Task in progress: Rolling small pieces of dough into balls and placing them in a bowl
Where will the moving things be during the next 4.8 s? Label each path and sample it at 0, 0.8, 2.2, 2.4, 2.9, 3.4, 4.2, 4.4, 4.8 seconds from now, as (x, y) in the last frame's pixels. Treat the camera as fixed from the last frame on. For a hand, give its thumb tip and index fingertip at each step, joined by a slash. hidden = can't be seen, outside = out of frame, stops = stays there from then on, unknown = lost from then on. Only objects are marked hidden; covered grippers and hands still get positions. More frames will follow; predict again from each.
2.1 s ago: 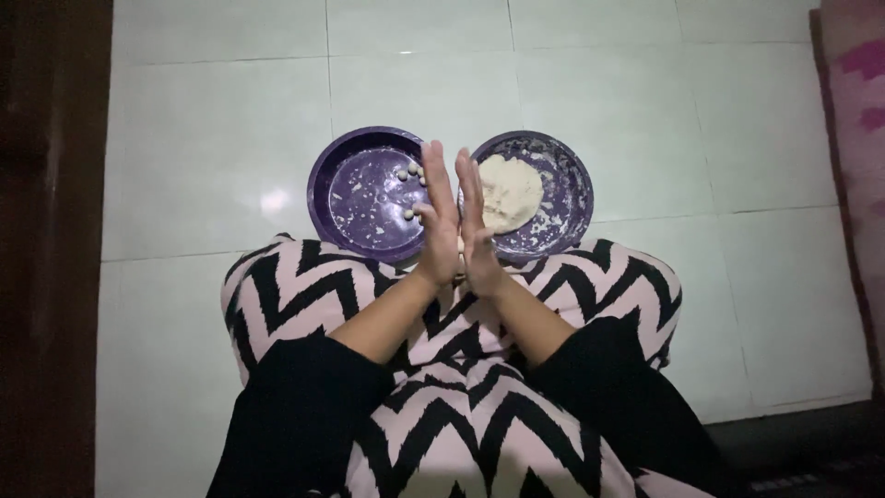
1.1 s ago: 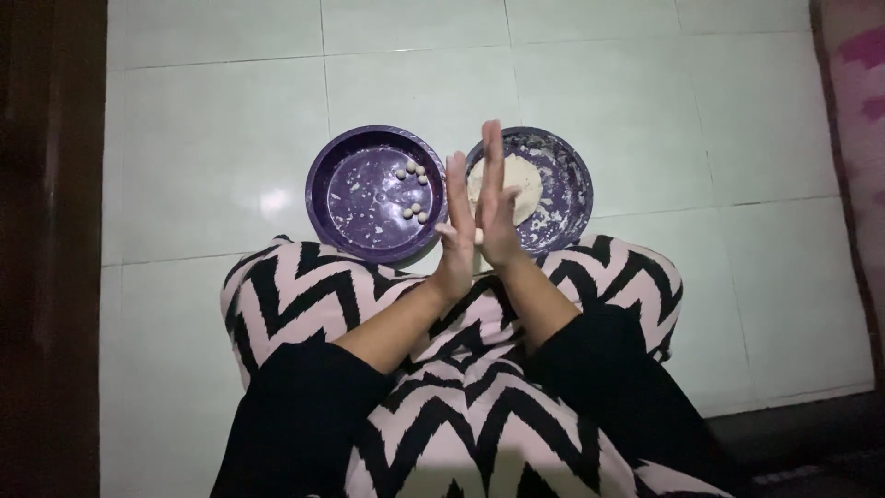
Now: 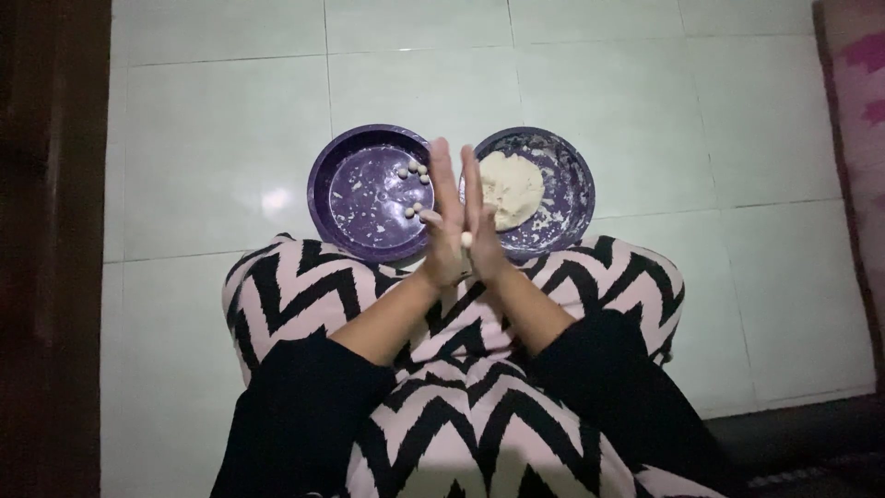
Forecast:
small white dough ball: (466, 239) (459, 241) hidden (416, 232) stops
left hand: (464, 224)/(446, 151) (419, 212)/(442, 148) (445, 191)/(429, 167) (480, 196)/(479, 168) (477, 183)/(477, 184) (480, 190)/(476, 186) (479, 199)/(471, 185) (480, 198)/(479, 184) (478, 197)/(472, 191)
right hand: (493, 211)/(468, 148) (489, 209)/(463, 153) (444, 185)/(448, 169) (491, 198)/(490, 181) (489, 187)/(488, 188) (484, 192)/(489, 185) (484, 206)/(486, 192) (481, 207)/(485, 189) (479, 205)/(482, 196)

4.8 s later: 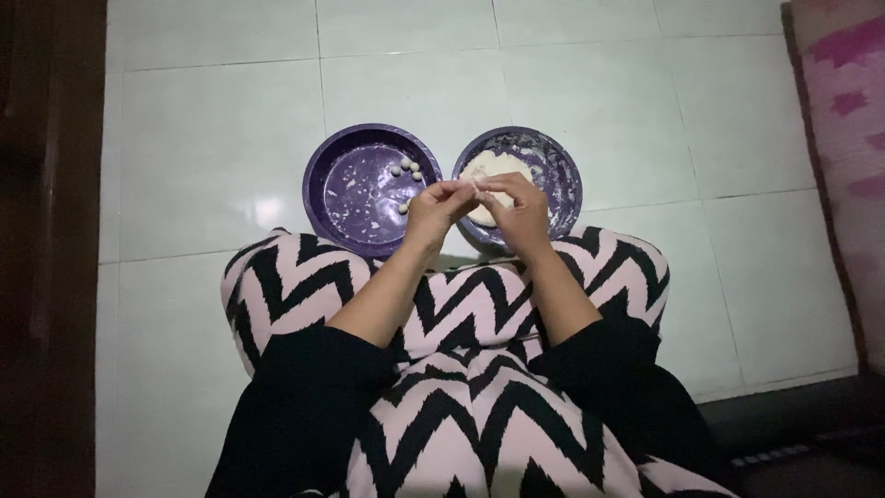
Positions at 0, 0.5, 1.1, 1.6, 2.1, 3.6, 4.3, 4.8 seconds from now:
small white dough ball: (477, 190) (476, 187) (473, 176) (486, 184) (502, 194) hidden hidden (480, 221)
left hand: (472, 186)/(466, 181) (478, 188)/(472, 179) (476, 184)/(470, 177) (487, 185)/(481, 182) (486, 195)/(476, 184) (442, 176)/(450, 149) (449, 186)/(459, 154) (456, 189)/(460, 155)
right hand: (474, 193)/(477, 184) (478, 191)/(479, 178) (480, 190)/(475, 176) (485, 188)/(490, 184) (495, 196)/(503, 190) (490, 165)/(478, 137) (501, 165)/(485, 121) (511, 170)/(490, 113)

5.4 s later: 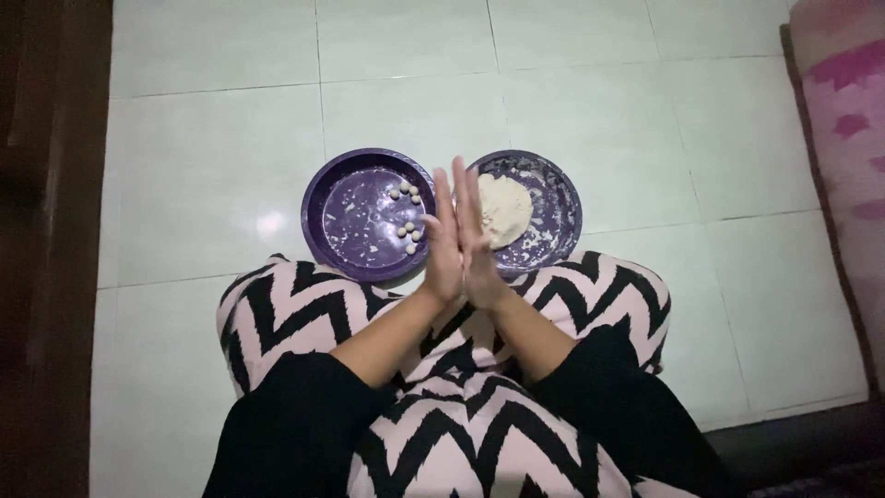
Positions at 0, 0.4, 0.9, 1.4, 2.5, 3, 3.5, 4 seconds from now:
left hand: (436, 218)/(447, 181) (436, 221)/(451, 180) (429, 213)/(447, 169) (416, 223)/(441, 165) (439, 224)/(452, 177) (437, 219)/(451, 175) (444, 222)/(455, 179) (454, 216)/(462, 177)
right hand: (487, 229)/(461, 159) (498, 230)/(473, 156) (485, 234)/(462, 166) (501, 211)/(487, 152) (501, 224)/(481, 149) (500, 230)/(478, 154) (500, 224)/(477, 155) (500, 206)/(480, 154)

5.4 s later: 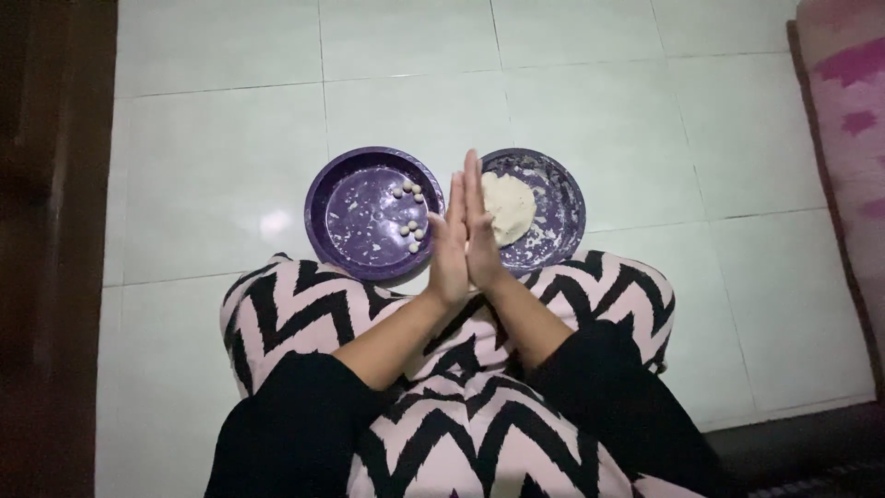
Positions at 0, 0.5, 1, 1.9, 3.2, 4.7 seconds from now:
left hand: (445, 214)/(450, 181) (440, 221)/(450, 178) (436, 230)/(452, 177) (441, 245)/(456, 173) (426, 239)/(439, 166) (415, 224)/(425, 162)
right hand: (493, 216)/(471, 154) (501, 213)/(477, 153) (514, 210)/(486, 143) unknown

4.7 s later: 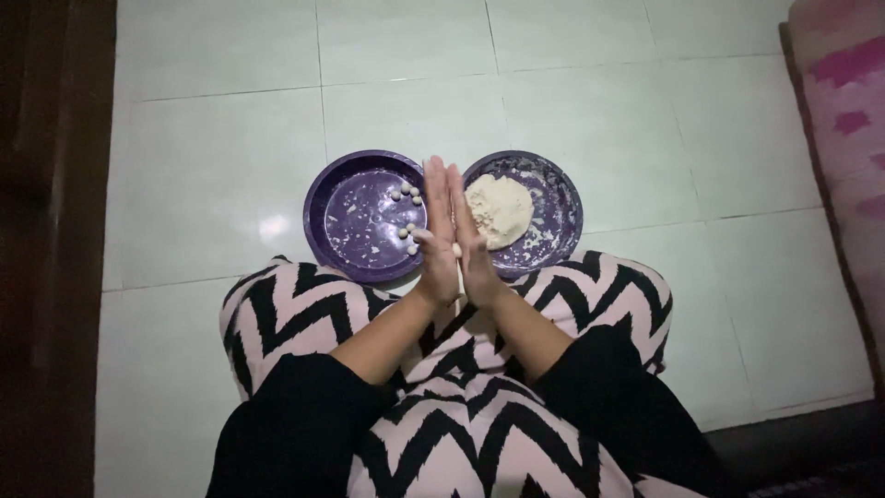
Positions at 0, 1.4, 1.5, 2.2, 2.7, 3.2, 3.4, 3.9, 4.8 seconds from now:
small white dough ball: (456, 250) (462, 260) (463, 257) (464, 258) (458, 256) (461, 252) hidden hidden (405, 236)
right hand: (494, 225)/(474, 158) (491, 245)/(480, 161) (482, 236)/(476, 163) (500, 232)/(480, 157) (488, 245)/(469, 168) (491, 217)/(478, 159) (495, 206)/(481, 157) (409, 220)/(411, 207) (479, 217)/(482, 218)

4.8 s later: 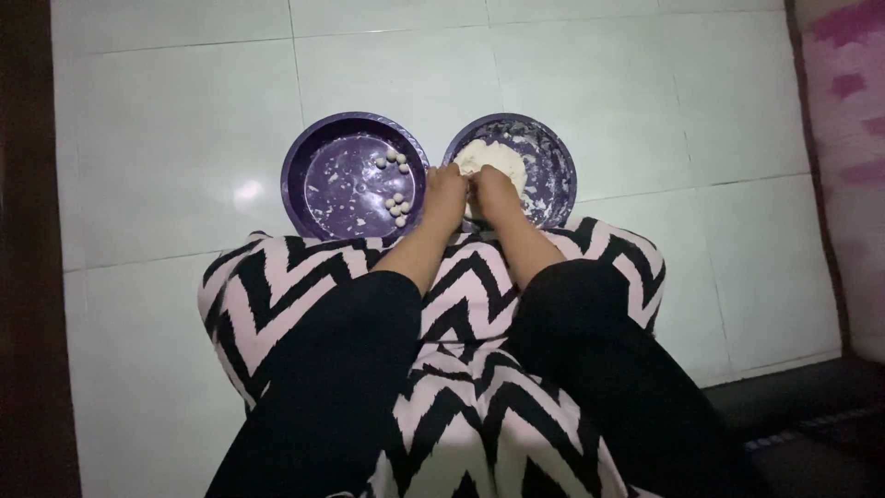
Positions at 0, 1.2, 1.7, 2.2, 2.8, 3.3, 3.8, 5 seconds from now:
small white dough ball: hidden (462, 167) (455, 169) (460, 187) hidden hidden hidden (465, 232)
left hand: (459, 180)/(456, 184) (456, 168)/(451, 159) (462, 175)/(455, 164) (463, 191)/(438, 134) (435, 169)/(442, 133) (432, 197)/(420, 147) (420, 206)/(428, 140) (406, 217)/(419, 151)
right hand: (471, 188)/(473, 189) (467, 176)/(468, 163) (459, 178)/(460, 157) (455, 191)/(464, 183) (484, 168)/(477, 119) (487, 184)/(483, 115) (491, 204)/(475, 124) (511, 191)/(483, 112)

